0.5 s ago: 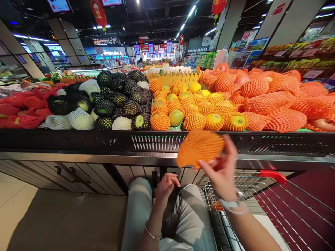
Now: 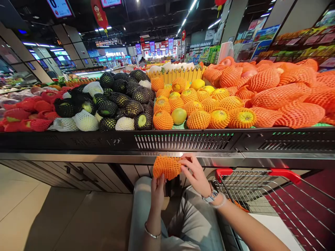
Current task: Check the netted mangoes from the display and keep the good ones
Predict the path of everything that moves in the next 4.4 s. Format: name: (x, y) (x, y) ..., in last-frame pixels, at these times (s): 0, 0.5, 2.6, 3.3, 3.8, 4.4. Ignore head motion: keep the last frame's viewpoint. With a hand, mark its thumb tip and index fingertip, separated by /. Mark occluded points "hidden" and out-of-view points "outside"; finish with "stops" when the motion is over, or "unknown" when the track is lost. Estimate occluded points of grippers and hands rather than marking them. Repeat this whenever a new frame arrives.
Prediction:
yellow mango: (181, 85) (181, 85) (176, 86) (209, 163) (210, 168) (203, 170)
orange foam net sleeve: (167, 167) (176, 174) (171, 176) (174, 171) (167, 168) (164, 175)
left hand: (162, 174)/(163, 173) (163, 173)/(163, 168) (152, 173)/(151, 169) (157, 174)/(159, 169) (157, 173)/(160, 169) (160, 179)/(160, 181)
right hand: (182, 167)/(177, 166) (181, 173)/(180, 178) (167, 85)/(178, 80) (223, 159)/(205, 153) (223, 172)/(213, 155) (207, 163)/(193, 162)

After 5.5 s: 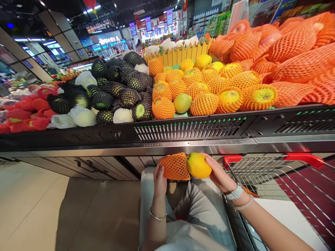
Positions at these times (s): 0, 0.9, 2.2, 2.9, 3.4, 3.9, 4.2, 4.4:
yellow mango: (199, 165) (191, 172) (188, 182) (192, 184) (191, 180) (191, 185) (191, 180) (190, 180)
orange foam net sleeve: (175, 167) (179, 171) (187, 182) (192, 184) (191, 180) (191, 185) (191, 180) (190, 180)
left hand: (163, 166)/(167, 158) (163, 165)/(171, 161) (175, 177)/(182, 169) (192, 185)/(194, 172) (198, 190)/(192, 167) (190, 173)/(195, 164) (186, 172)/(191, 163) (188, 172)/(187, 156)
right hand: (204, 158)/(197, 155) (195, 164)/(192, 161) (187, 169)/(178, 173) (187, 168)/(178, 174) (192, 164)/(183, 169) (186, 169)/(178, 175) (188, 166)/(180, 169) (188, 166)/(178, 171)

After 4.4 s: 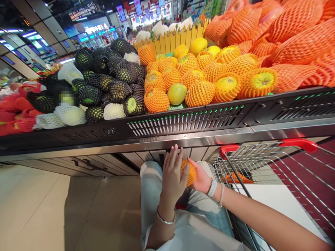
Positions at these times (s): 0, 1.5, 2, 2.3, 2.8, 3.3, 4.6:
yellow mango: (187, 173) (183, 163) (179, 162) (173, 162) (188, 163) (189, 168) (163, 161)
orange foam net sleeve: (187, 173) (183, 163) (179, 162) (173, 162) (188, 163) (189, 168) (162, 162)
left hand: (185, 165)/(183, 150) (173, 157)/(176, 148) (168, 157)/(173, 153) (166, 158)/(172, 153) (172, 159)/(183, 154) (179, 166)/(185, 156) (147, 161)/(158, 154)
right hand: (185, 159)/(175, 165) (192, 154)/(182, 152) (184, 160)/(183, 151) (185, 160)/(184, 152) (190, 161)/(190, 147) (189, 158)/(182, 158) (185, 166)/(179, 154)

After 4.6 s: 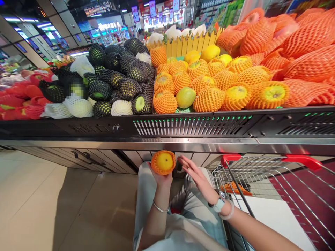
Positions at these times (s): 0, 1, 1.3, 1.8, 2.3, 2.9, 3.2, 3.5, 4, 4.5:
yellow mango: (164, 162) (191, 171) (199, 167) (198, 175) (195, 171) (179, 167) (184, 171) (188, 174) (190, 170) (191, 175)
orange foam net sleeve: (163, 163) (191, 171) (199, 167) (198, 175) (195, 171) (178, 168) (183, 171) (187, 174) (189, 170) (191, 175)
left hand: (148, 160)/(159, 155) (177, 166)/(182, 159) (177, 165)/(181, 152) (194, 169)/(203, 164) (189, 163)/(195, 160) (168, 161)/(176, 159) unknown
right hand: (187, 170)/(181, 157) (197, 160)/(191, 161) (202, 156)/(198, 154) (194, 162)/(193, 160) (200, 157)/(194, 158) (176, 182)/(185, 153) (185, 189)/(189, 151) (189, 186)/(186, 156) (197, 168)/(193, 160) (191, 176)/(184, 170)

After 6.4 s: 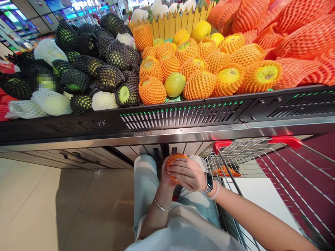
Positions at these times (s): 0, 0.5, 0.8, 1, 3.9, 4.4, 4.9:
yellow mango: (176, 168) (183, 162) (173, 156) (153, 142) hidden (172, 36) (172, 36)
orange foam net sleeve: (176, 168) (183, 162) (172, 156) (153, 142) hidden (172, 36) (172, 36)
orange foam net sleeve: (226, 172) (226, 172) (226, 172) (226, 172) (226, 172) (235, 159) (244, 145)
right hand: (177, 181)/(169, 176) (195, 166)/(182, 156) (202, 143)/(196, 135) (184, 150)/(178, 150) (188, 151)/(192, 154) unknown

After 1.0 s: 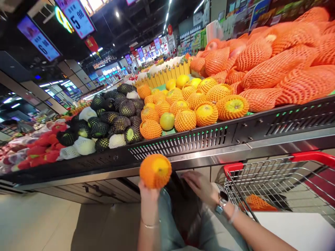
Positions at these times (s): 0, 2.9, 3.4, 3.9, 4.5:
yellow mango: (155, 172) hidden (165, 86) stops
orange foam net sleeve: (155, 172) hidden (165, 86) stops
orange foam net sleeve: (260, 204) (260, 204) (263, 186) (266, 167) (170, 184)
right hand: (187, 177)/(182, 178) (196, 179)/(201, 182) unknown

